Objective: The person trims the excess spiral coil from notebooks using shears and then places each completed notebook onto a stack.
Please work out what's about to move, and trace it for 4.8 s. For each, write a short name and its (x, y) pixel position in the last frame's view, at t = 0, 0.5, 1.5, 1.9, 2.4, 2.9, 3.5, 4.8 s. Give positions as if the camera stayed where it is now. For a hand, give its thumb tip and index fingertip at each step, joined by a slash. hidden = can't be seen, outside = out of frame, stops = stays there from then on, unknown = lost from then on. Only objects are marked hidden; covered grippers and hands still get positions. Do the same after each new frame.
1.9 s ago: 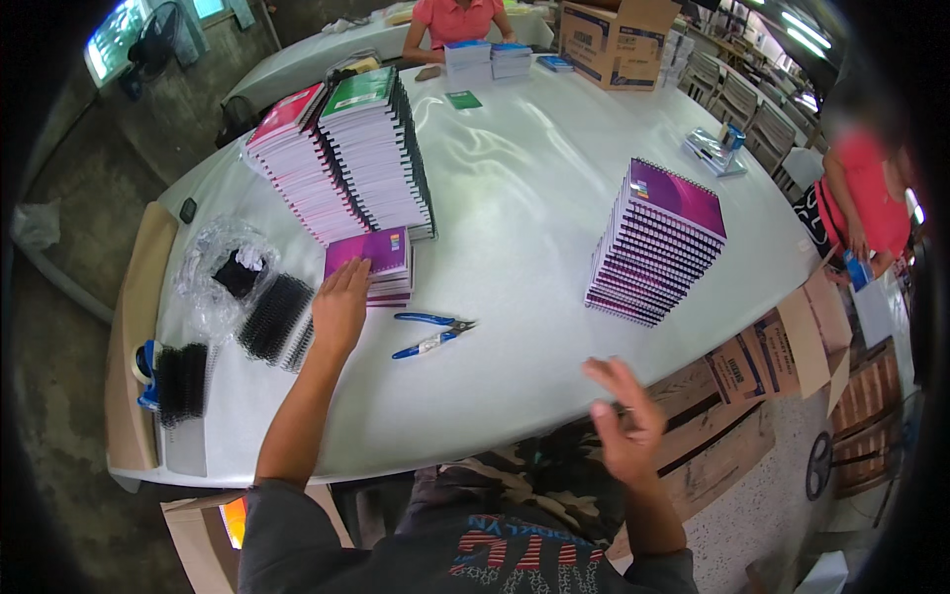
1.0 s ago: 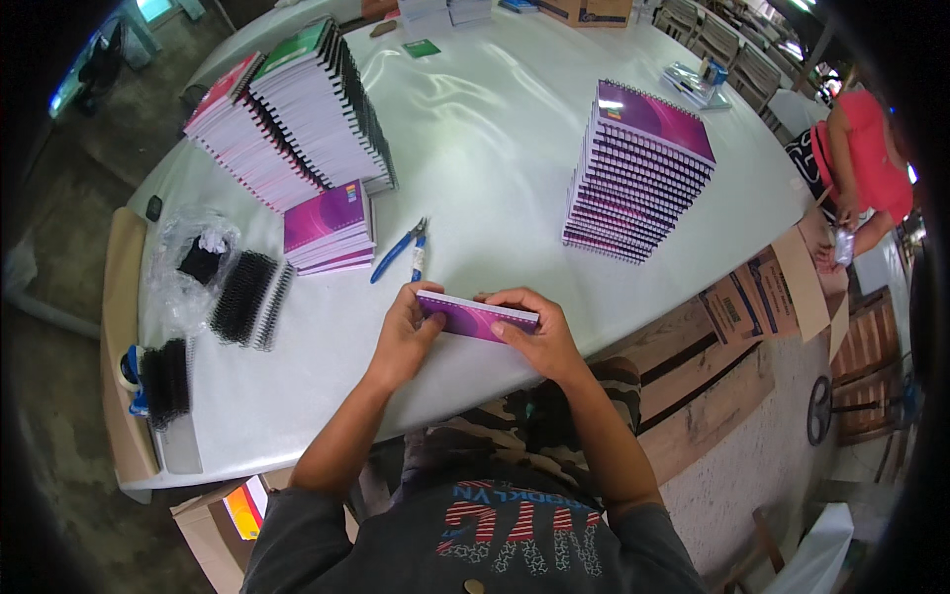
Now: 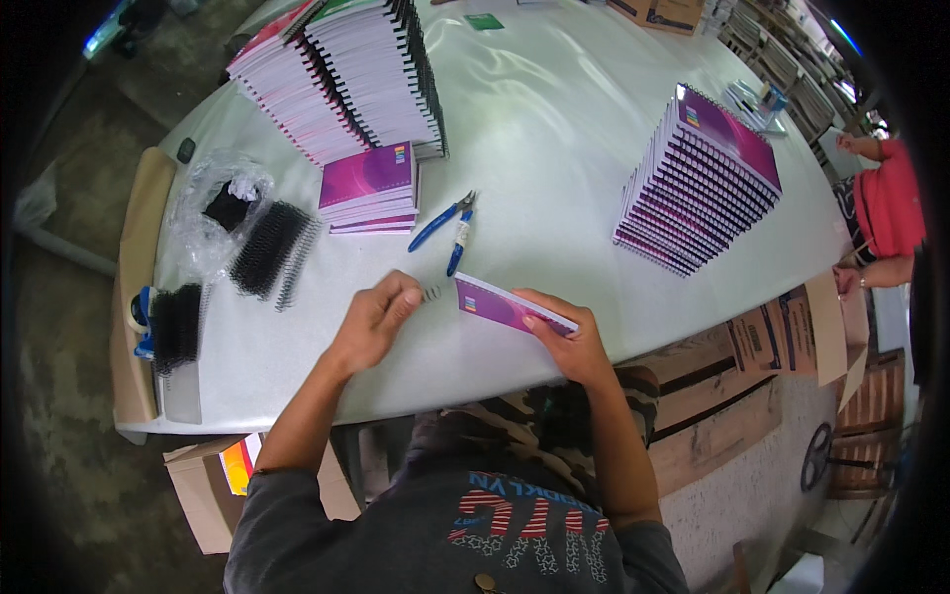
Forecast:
purple notebook: (511, 307) (508, 312) (502, 318) (498, 327) (514, 365) (535, 357) (516, 332) (505, 309)
black spiral coil: (420, 297) (400, 309) (442, 290) (437, 301) (446, 295) (490, 300) (467, 291) (467, 292)
left hand: (414, 291)/(414, 300) (433, 260)/(430, 292) (447, 301)/(444, 283) (430, 325)/(443, 289) (484, 361)/(433, 268) (513, 355)/(482, 280) (510, 384)/(507, 289) (513, 322)/(524, 296)
right hand: (528, 319)/(517, 295) (525, 324)/(511, 302) (507, 331)/(494, 300) (510, 338)/(491, 310) (523, 368)/(512, 336) (536, 368)/(533, 326) (519, 345)/(507, 309) (495, 322)/(489, 303)

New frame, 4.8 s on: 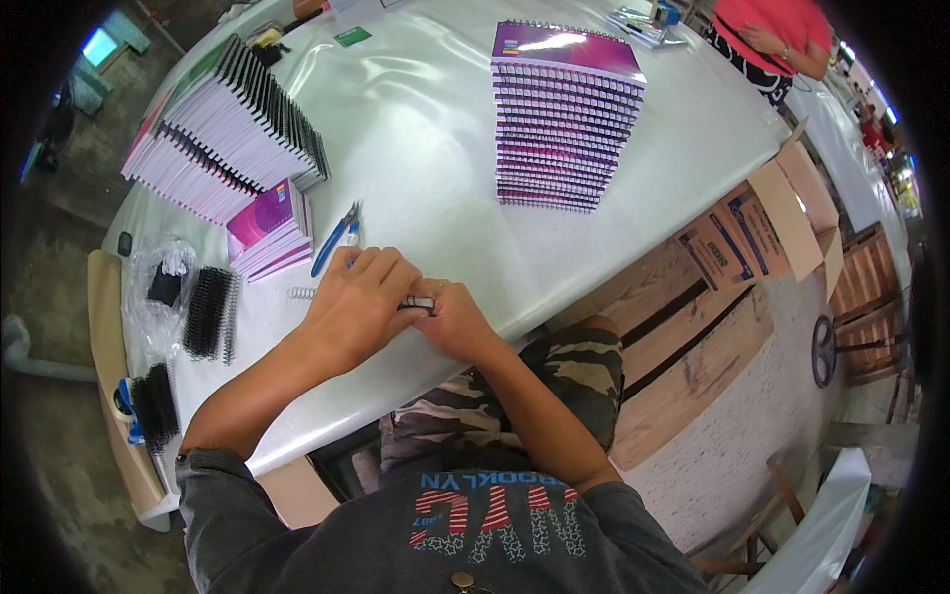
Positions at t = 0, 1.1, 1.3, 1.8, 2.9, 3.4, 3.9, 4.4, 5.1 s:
purple notebook: (408, 303) (413, 302) (421, 302) (425, 321) (439, 277) (453, 311) (453, 309) (464, 306) (480, 311)
blue-handled shears: (343, 233) (343, 233) (343, 233) (343, 233) (343, 233) (351, 233) (377, 284) (393, 297) (396, 313)
black spiral coil: (356, 298) (363, 299) (373, 296) (436, 269) (456, 266) (441, 318) (442, 318) (451, 316) (463, 317)
left hand: (410, 314)/(411, 286) (419, 317)/(423, 299) (425, 315)/(430, 296) (389, 269)/(434, 263) (408, 304)/(394, 304) (355, 265)/(338, 230) (370, 268)/(394, 279) (379, 285)/(415, 296) (396, 303)/(436, 325)
right hand: (401, 318)/(393, 301) (407, 314)/(398, 299) (414, 322)/(398, 301) (442, 291)/(444, 280) (477, 225)/(482, 222) (386, 254)/(425, 267) (389, 255)/(424, 274) (401, 266)/(422, 277) (413, 254)/(450, 273)

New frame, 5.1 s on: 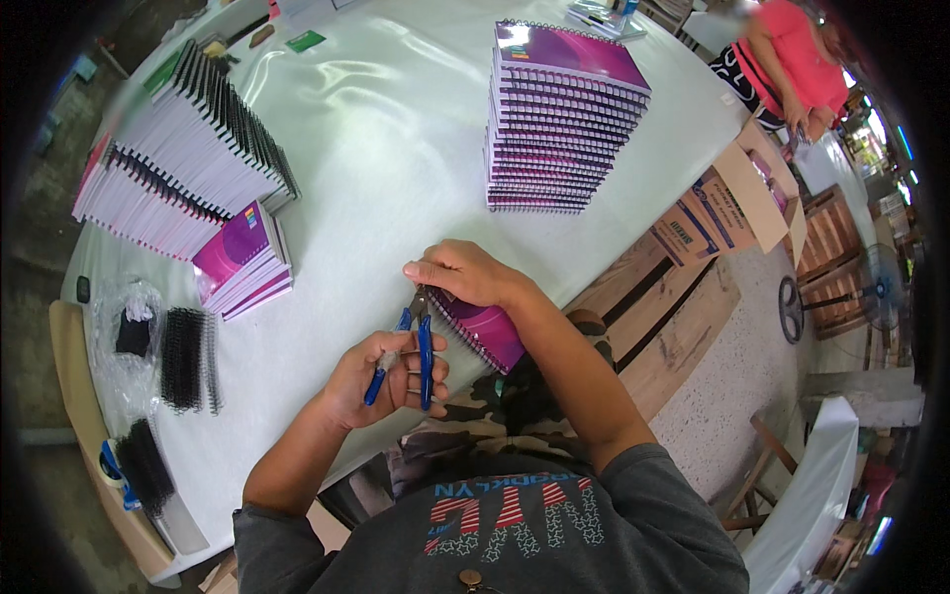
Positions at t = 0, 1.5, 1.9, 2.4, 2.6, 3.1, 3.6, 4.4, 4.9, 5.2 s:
purple notebook: (479, 324) (475, 327) (470, 326) (482, 326) (496, 326) (565, 251) (595, 10) (558, 49) (572, 53) (572, 53)
purple notebook: (230, 245) (230, 245) (230, 245) (230, 245) (230, 245) (230, 245) (230, 245) (230, 245) (223, 251) (344, 283)
blue-handled shears: (408, 342) (391, 332) (321, 263) stops
black spiral coil: (463, 331) (459, 334) (456, 334) (467, 336) (483, 330) (620, 227) (591, 59) (559, 72) (573, 73) (573, 73)
left hand: (399, 329)/(441, 345) (403, 338)/(393, 352) (379, 311)/(371, 263) (105, 330)/(91, 323) (160, 317)/(132, 307) (495, 227)/(489, 238) outside (502, 36)/(482, 48) (243, 271)/(233, 245) (304, 301)/(321, 297)
right hand: (405, 272)/(442, 287) (400, 284)/(421, 290) (399, 282)/(422, 297) (410, 296)/(433, 296) (420, 273)/(446, 286) (690, 194)/(590, 159) (676, 32)/(671, 28) (625, 59)/(635, 56) (589, 230)/(603, 194) (391, 355)/(364, 319)

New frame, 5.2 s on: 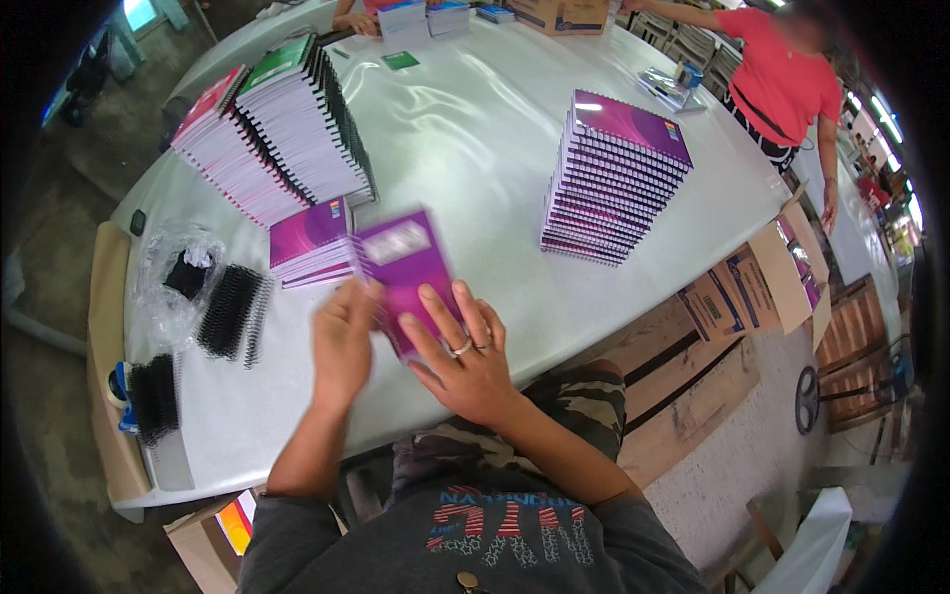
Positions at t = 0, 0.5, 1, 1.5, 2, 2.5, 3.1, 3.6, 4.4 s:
purple notebook: (407, 279) (494, 293) (457, 319) (463, 315) (464, 315) (469, 307) (471, 311) (469, 312) (458, 315)
black spiral coil: (257, 322) (257, 322) (257, 322) (261, 296) (390, 310) (398, 279) (408, 279) (417, 293) (410, 300)
left hand: (369, 286)/(382, 288) (423, 293)/(419, 245) (414, 325)/(421, 298) (259, 307)/(249, 305) (391, 306)/(385, 320) (403, 281)/(391, 289) (412, 288)/(413, 268) (403, 300)/(405, 284) (397, 318)/(404, 289)
right hand: (431, 350)/(419, 311) (501, 301)/(498, 284) (471, 328)/(459, 306) (476, 327)/(461, 305) (478, 322)/(466, 301) (481, 315)/(472, 290) (480, 317)/(470, 294) (471, 322)/(457, 296) (466, 326)/(449, 300)

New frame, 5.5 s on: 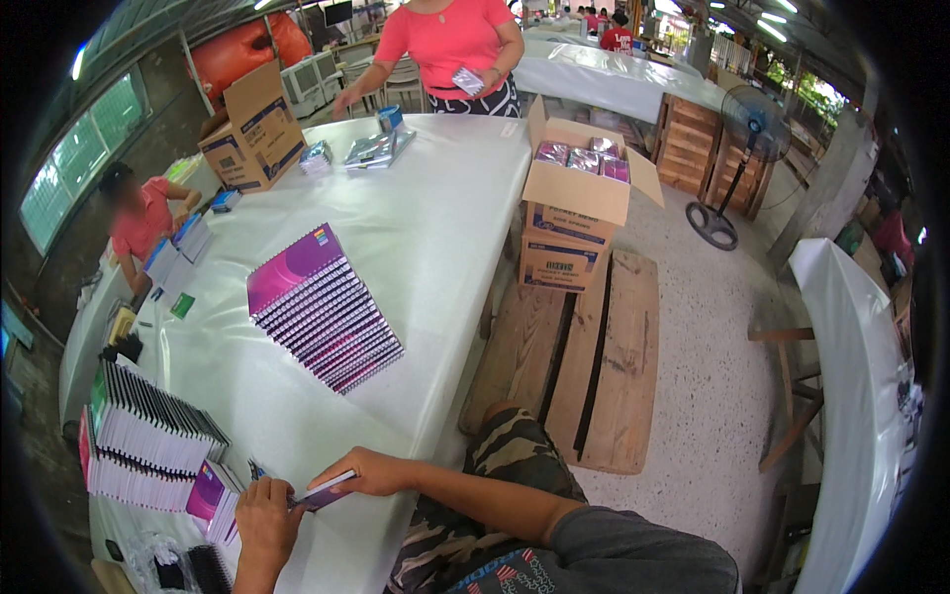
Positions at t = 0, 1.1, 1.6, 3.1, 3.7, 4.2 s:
purple notebook: (325, 492) (338, 481) (337, 487) (362, 512) (360, 499) (345, 519)
black spiral coil: (292, 502) (306, 487) (304, 497) (290, 521) (341, 474) (342, 497)
left hand: (298, 513)/(290, 495) (309, 501)/(295, 485) (309, 507)/(297, 492) (393, 522)/(306, 497) (326, 488)/(329, 474) (327, 513)/(315, 507)
right hand: (336, 494)/(310, 485) (343, 489)/(323, 480) (342, 489)/(323, 482) (356, 520)/(329, 506) (343, 484)/(338, 469) (340, 510)/(334, 497)

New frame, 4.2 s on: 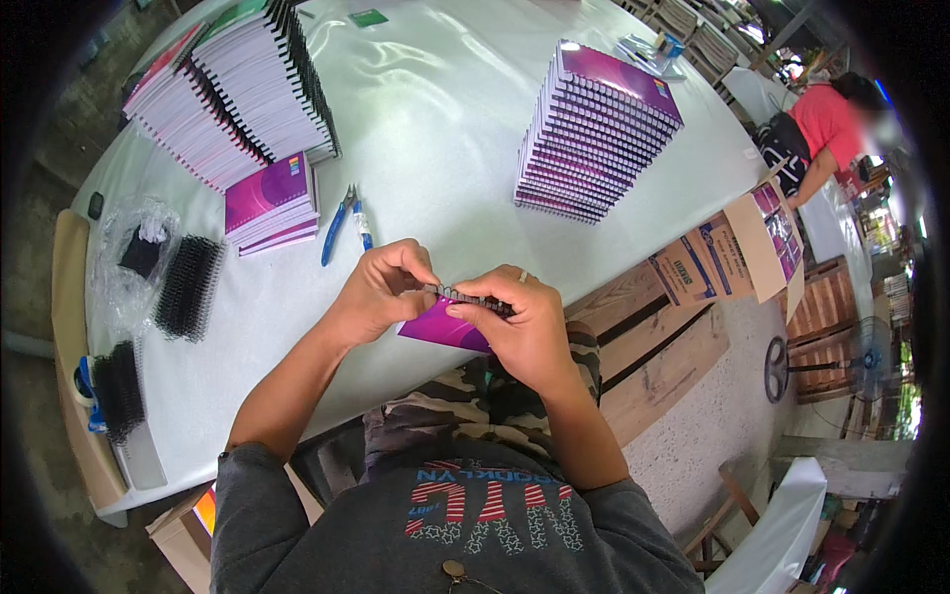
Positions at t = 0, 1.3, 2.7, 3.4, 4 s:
purple notebook: (450, 322) (495, 303) (491, 307) (481, 304) (497, 308)
blue-handled shears: (347, 221) (405, 266) (416, 279) (363, 261) (363, 261)
left hand: (430, 301)/(424, 286) (409, 250)/(435, 257) (420, 298)/(401, 279) (392, 232)/(397, 224) (278, 250)/(288, 238)
right hand: (456, 311)/(463, 293) (447, 223)/(461, 259) (437, 234)/(455, 264) (435, 240)/(441, 266) (451, 244)/(461, 259)

